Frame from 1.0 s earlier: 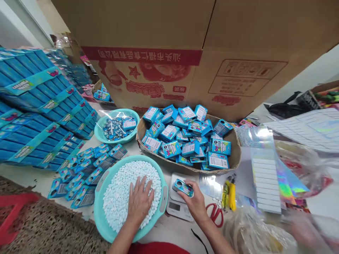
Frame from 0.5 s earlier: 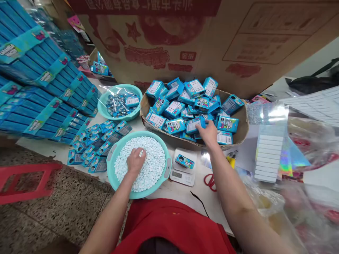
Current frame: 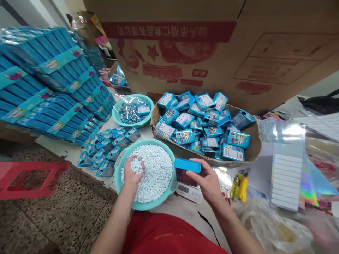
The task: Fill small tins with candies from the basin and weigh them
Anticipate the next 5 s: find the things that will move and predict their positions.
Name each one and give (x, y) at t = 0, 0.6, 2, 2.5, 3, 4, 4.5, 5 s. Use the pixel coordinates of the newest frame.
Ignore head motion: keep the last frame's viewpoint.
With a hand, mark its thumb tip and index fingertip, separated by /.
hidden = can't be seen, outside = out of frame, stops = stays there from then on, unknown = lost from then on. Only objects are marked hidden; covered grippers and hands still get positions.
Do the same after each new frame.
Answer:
small blue candy tin: (188, 170) (161, 162) (152, 173) (149, 169) (148, 170) (159, 171) (164, 171) (153, 170)
left hand: (136, 155)/(137, 156) (142, 161)/(142, 163) (132, 153)/(135, 158) (132, 151)/(135, 157) (130, 151)/(134, 157) (148, 156)/(148, 153) (148, 156)/(148, 160) (132, 151)/(138, 154)
right hand: (188, 170)/(191, 160) (165, 153)/(165, 153) (146, 177)/(148, 169) (145, 175)/(147, 167) (142, 175)/(144, 168) (155, 174)/(158, 166) (160, 173)/(164, 167) (151, 173)/(152, 167)

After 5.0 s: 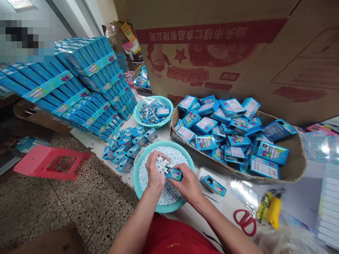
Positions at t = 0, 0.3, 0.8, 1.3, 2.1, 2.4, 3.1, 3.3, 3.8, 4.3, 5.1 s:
small blue candy tin: (174, 174) (174, 173) (172, 173) (172, 174) (173, 173) (201, 178) (245, 192) (238, 191) (264, 199) (269, 203) (269, 201)
left hand: (156, 152)/(161, 156) (157, 150)/(160, 151) (159, 150)/(161, 154) (160, 151)/(161, 156) (158, 150)/(159, 154) (169, 164)/(169, 162) (160, 156)/(161, 161) (163, 155)/(163, 162) (168, 153)/(168, 158) (215, 157)/(212, 168) (176, 161)/(173, 161)
right hand: (172, 178)/(173, 171) (172, 176)/(173, 170) (170, 175)/(172, 168) (170, 177)/(171, 170) (170, 178)/(173, 171) (196, 184)/(201, 174) (238, 192)/(246, 185) (233, 192)/(240, 185) (260, 196)/(270, 192) (265, 201)/(275, 197) (265, 198)/(273, 195)

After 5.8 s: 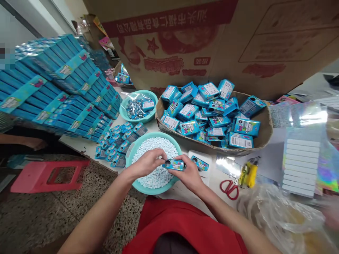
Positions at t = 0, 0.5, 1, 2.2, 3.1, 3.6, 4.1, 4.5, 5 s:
small blue candy tin: (199, 164) (199, 164) (199, 164) (199, 164) (199, 164) (199, 164) (194, 165) (183, 167) (167, 165)
small blue candy tin: (174, 165) (168, 163) (168, 164) (230, 170) (233, 171) (233, 171) (214, 164) (204, 160) (205, 161)
left hand: (162, 161)/(166, 161) (161, 161)/(164, 161) (160, 161)/(161, 161) (176, 163)/(179, 163) (178, 154)/(180, 155) (178, 156)/(180, 157) (191, 167)/(193, 160) (181, 171)/(181, 161) (154, 148)/(160, 152)
right hand: (170, 169)/(174, 162) (164, 167)/(166, 160) (165, 166)/(169, 160) (225, 169)/(233, 164) (233, 168)/(241, 164) (232, 169)/(239, 165) (212, 163)/(218, 160) (193, 173)/(197, 158) (171, 170)/(174, 163)

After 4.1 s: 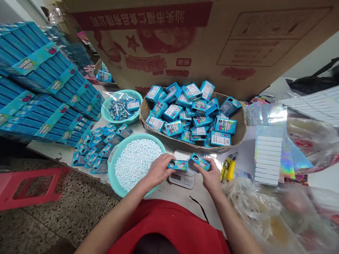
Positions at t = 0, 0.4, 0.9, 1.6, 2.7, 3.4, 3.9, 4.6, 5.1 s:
small blue candy tin: (178, 166) (166, 169) (152, 169) (152, 169) (154, 166) (57, 184) (65, 157) (71, 151) (71, 151)
small blue candy tin: (199, 163) (188, 160) stops
left hand: (175, 168)/(177, 161) (164, 173)/(165, 163) (137, 152)/(143, 156) (138, 156)/(143, 158) (133, 159)/(135, 153) (74, 182)/(72, 177) (72, 159)/(68, 155) (118, 162)/(117, 154) (118, 153)/(118, 145)
right hand: (195, 163)/(201, 159) (176, 174)/(180, 159) (153, 174)/(157, 166) (154, 173)/(158, 166) (152, 171)/(156, 162) (158, 183)/(162, 172) (154, 177)/(166, 168) (156, 186)/(161, 186) (159, 182)/(161, 184)

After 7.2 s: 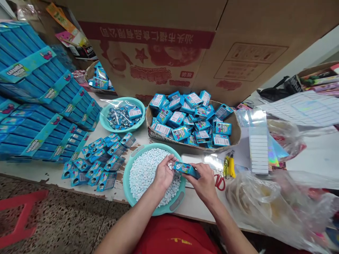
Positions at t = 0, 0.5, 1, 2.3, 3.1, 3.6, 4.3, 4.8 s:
small blue candy tin: (185, 169) (195, 164) (195, 163) (199, 166) (135, 139) stops
small blue candy tin: hidden hidden hidden hidden (178, 134) (199, 158) (169, 184) (161, 181)
left hand: (169, 156)/(172, 156) (159, 162)/(158, 158) (165, 160)/(164, 158) (196, 166)/(200, 162) (139, 144)/(139, 140) (161, 161)/(158, 156) (153, 161)/(153, 163) (150, 159)/(149, 162)
right hand: (185, 171)/(188, 165) (197, 166)/(199, 161) (214, 184)/(214, 182) (205, 169)/(208, 162) (181, 139)/(173, 128) (202, 160)/(197, 148) (166, 188)/(169, 178) (157, 183)/(157, 174)

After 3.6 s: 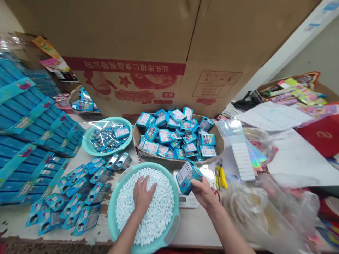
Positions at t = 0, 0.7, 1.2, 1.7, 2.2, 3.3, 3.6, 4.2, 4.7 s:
small blue candy tin: (189, 177) (161, 213) (152, 210) (154, 206) (157, 208) (156, 201) (157, 198) (168, 219) (172, 210)
left hand: (152, 184)/(149, 178) (141, 187)/(142, 189) (137, 187)/(137, 189) (140, 182)/(142, 188) (144, 180)/(145, 186) (149, 178)/(149, 180) (149, 179)/(151, 180) (155, 179)/(154, 178) (151, 191)/(149, 195)
right hand: (191, 180)/(186, 166) (157, 219)/(161, 205) (148, 214)/(148, 202) (150, 212)/(150, 199) (151, 210)/(152, 198) (151, 204)/(153, 192) (150, 203)/(153, 190) (165, 224)/(167, 209) (167, 214)/(171, 202)

